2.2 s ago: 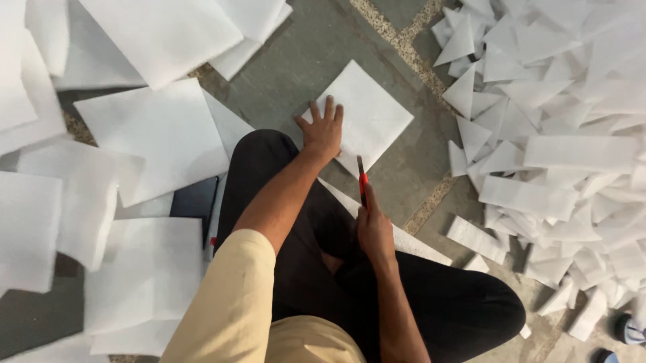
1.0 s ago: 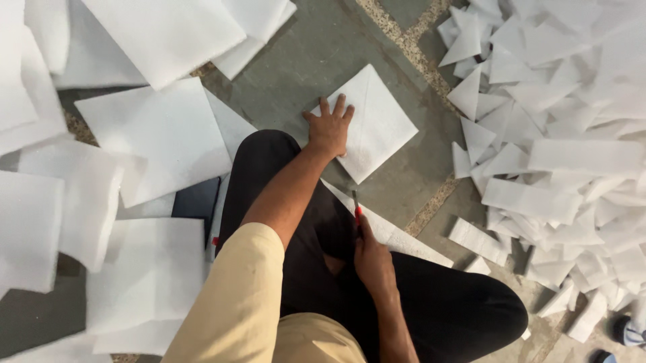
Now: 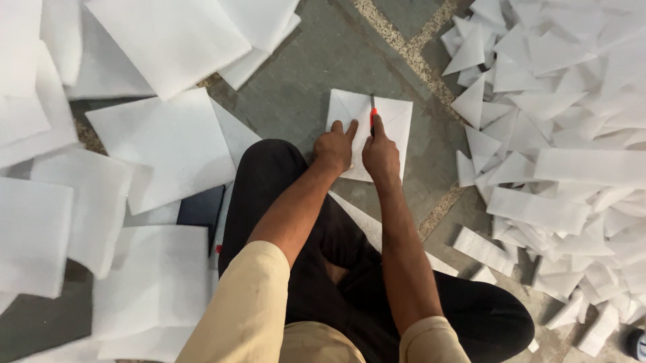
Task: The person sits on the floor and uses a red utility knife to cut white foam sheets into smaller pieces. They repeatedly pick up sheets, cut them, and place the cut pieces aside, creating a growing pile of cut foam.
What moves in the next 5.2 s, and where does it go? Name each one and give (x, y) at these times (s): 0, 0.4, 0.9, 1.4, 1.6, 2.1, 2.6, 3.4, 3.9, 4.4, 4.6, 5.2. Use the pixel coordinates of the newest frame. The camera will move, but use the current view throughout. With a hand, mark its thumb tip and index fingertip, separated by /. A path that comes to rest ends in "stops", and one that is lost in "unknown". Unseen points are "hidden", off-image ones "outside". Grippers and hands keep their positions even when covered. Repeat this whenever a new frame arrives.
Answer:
red utility knife: (373, 118) (366, 207) (371, 191) (377, 120) (376, 121) (394, 197) (424, 181) (399, 181) (401, 209) (438, 201) (455, 214) (443, 222)
white foam square: (368, 136) (368, 134) (369, 135) (370, 137) (370, 135) (375, 152) (387, 173) (371, 176) (375, 209) (381, 189) (368, 191) hidden
left hand: (344, 158)/(354, 116) (349, 165)/(354, 118) (350, 160)/(358, 126) (352, 153)/(362, 119) (352, 158)/(360, 122) (349, 165)/(368, 138) (377, 156)/(370, 136) (370, 156)/(372, 142) (377, 213)/(385, 188) (365, 167)/(356, 151) (360, 179)/(363, 163) (538, 264)/(595, 223)
right hand: (371, 137)/(379, 114) (363, 231)/(370, 204) (368, 213)/(378, 188) (372, 140)/(381, 116) (373, 141)/(380, 118) (389, 217)/(395, 210) (410, 185)/(404, 183) (376, 191)/(380, 183) (378, 216)/(403, 198) (414, 209)/(423, 207) (432, 217)/(436, 222) (454, 217)/(439, 211)

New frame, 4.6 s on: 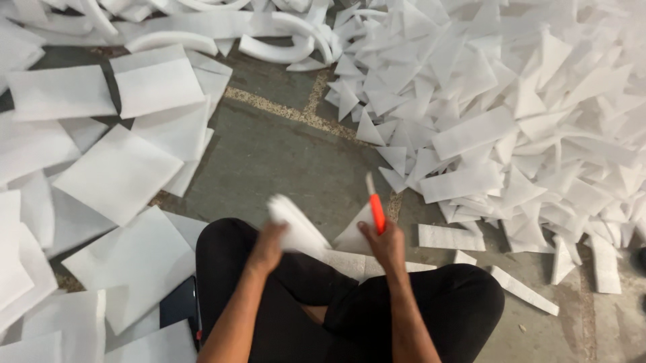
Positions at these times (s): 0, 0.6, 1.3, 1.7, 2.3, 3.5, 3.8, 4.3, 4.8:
red utility knife: (376, 211) (390, 225) (363, 205) (360, 207) (330, 210) (319, 255) (317, 234) (287, 160) (296, 193)
white foam square: (131, 266) (131, 266) (130, 259) (193, 210) (285, 192) (290, 189) (288, 175) (294, 185) (293, 183)
left hand: (286, 222)/(291, 209) (435, 212)/(451, 162) (183, 288)/(142, 261) (212, 229)/(215, 214) (282, 209)/(276, 181) (289, 214)/(276, 181) (293, 207)/(279, 185) (290, 217)/(279, 178) (290, 214)/(279, 176)
right hand: (360, 223)/(368, 225) (395, 216)/(383, 218) (357, 201)/(349, 204) (349, 215)/(351, 207) (330, 228)/(337, 205) (330, 272)/(324, 249) (327, 255)/(323, 230) (294, 177)/(290, 157) (302, 208)/(295, 188)

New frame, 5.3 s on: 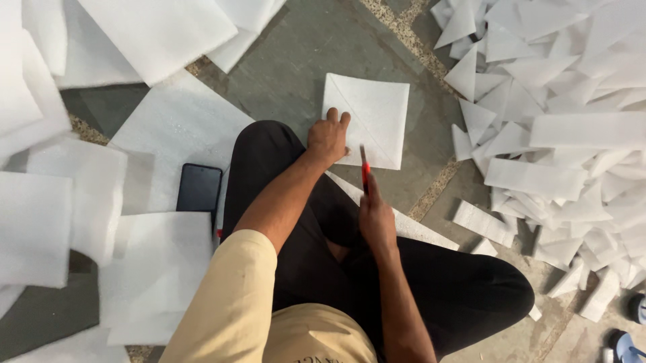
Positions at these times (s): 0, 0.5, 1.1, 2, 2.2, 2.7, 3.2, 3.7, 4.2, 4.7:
red utility knife: (365, 173) (364, 104) (359, 206) (368, 105) (364, 161) (417, 163) (398, 157) (400, 163) (394, 180) (444, 170)
white foam square: (364, 121) (361, 123) (364, 119) (364, 122) (363, 122) (376, 145) (390, 138) (368, 157) (375, 195) (356, 144)
left hand: (348, 154)/(344, 113) (342, 152)/(344, 107) (348, 135)/(345, 124) (345, 134)/(350, 116) (346, 131)/(352, 109) (346, 145)/(357, 126) (393, 155)/(387, 137) (366, 136)/(367, 124) (371, 203)/(376, 182) (347, 130)/(352, 122)
right hand: (363, 197)/(373, 170) (362, 125)/(368, 101) (361, 231)/(366, 205) (365, 124)/(371, 102) (365, 177)/(368, 152) (405, 181)/(410, 174) (393, 165)/(385, 161) (374, 176)/(377, 171) (378, 202)/(391, 177) (421, 177)/(431, 189)

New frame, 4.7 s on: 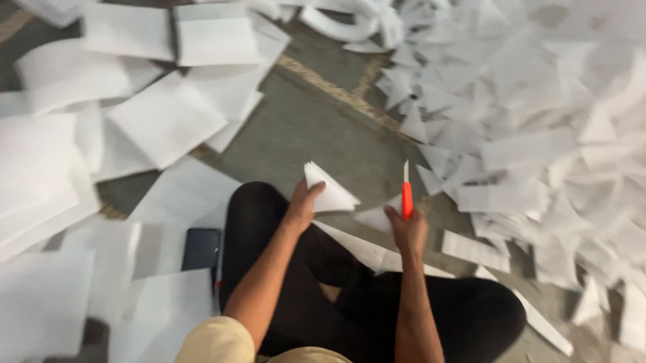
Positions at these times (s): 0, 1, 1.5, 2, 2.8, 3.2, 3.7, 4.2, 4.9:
red utility knife: (407, 198) (419, 209) (405, 205) (390, 200) (431, 205) (408, 195) (408, 194) (409, 203) (330, 150)
white foam square: (217, 41) (217, 41) (222, 58) (215, 95) (358, 189) (352, 214) (371, 231) (323, 170) (326, 163)
large white foam sheet: (167, 119) (167, 119) (167, 119) (143, 165) (115, 175) stops
left hand: (316, 182)/(321, 176) (435, 97)/(443, 54) (256, 92)/(235, 53) (225, 120)/(228, 119) (339, 207)/(353, 206) (322, 213)/(348, 210) (360, 194)/(364, 197) (306, 173)/(269, 162) (316, 190)/(316, 156)
right hand: (389, 208)/(402, 217) (410, 205)/(403, 207) (393, 205)/(390, 208) (379, 203)/(377, 211) (433, 203)/(420, 195) (390, 200)/(392, 203) (394, 210)/(387, 204) (392, 211)/(400, 204) (331, 172)/(333, 149)

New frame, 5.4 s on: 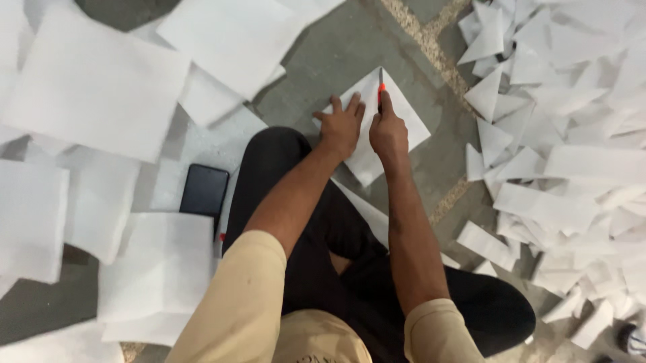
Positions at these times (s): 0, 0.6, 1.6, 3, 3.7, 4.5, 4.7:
red utility knife: (382, 95) (375, 213) (380, 119) (381, 162) (377, 184) (384, 159) (370, 219)
white foam square: (372, 126) (379, 121) (374, 127) (382, 134) stops
left hand: (352, 130)/(361, 102) (362, 140)/(358, 132) (353, 159)/(363, 108) (360, 153)/(369, 111) (358, 151)/(374, 120) (363, 144)/(376, 118) (360, 144)/(374, 118)
right hand: (379, 117)/(385, 92) (372, 238)/(381, 212) (378, 135)/(385, 110) (379, 176)/(384, 150) (371, 208)/(384, 185) (379, 179)/(388, 150) (364, 243)/(375, 214)

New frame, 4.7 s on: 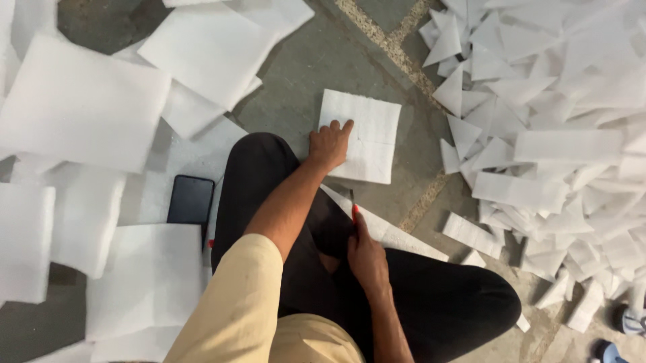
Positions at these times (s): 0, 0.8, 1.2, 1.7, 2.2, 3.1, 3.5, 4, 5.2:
red utility knife: (355, 214) (417, 171) (388, 169) (387, 171) (386, 184) (397, 179) (438, 193) (493, 238) (439, 199)
white foam square: (358, 136) (371, 160) (374, 155) (356, 168) (365, 210) (373, 204) (375, 218) hidden hidden
white foam sheet: (207, 52) (207, 52) (207, 52) (207, 52) (207, 52) (207, 52) (207, 52) (207, 52) (277, 59)
left hand: (338, 147)/(348, 121) (354, 146)/(347, 126) (374, 160)/(370, 139) (351, 146)/(352, 133) (364, 216)/(377, 194) (378, 214)/(381, 170) (381, 229)/(396, 190) outside (263, 83)/(278, 77)
right hand: (353, 238)/(360, 209) (402, 176)/(398, 176) (382, 174)/(376, 166) (364, 185)/(367, 177) (369, 204)/(390, 180) (390, 184)/(386, 182) (427, 202)/(431, 194) (481, 232)/(476, 223) (419, 201)/(418, 196)

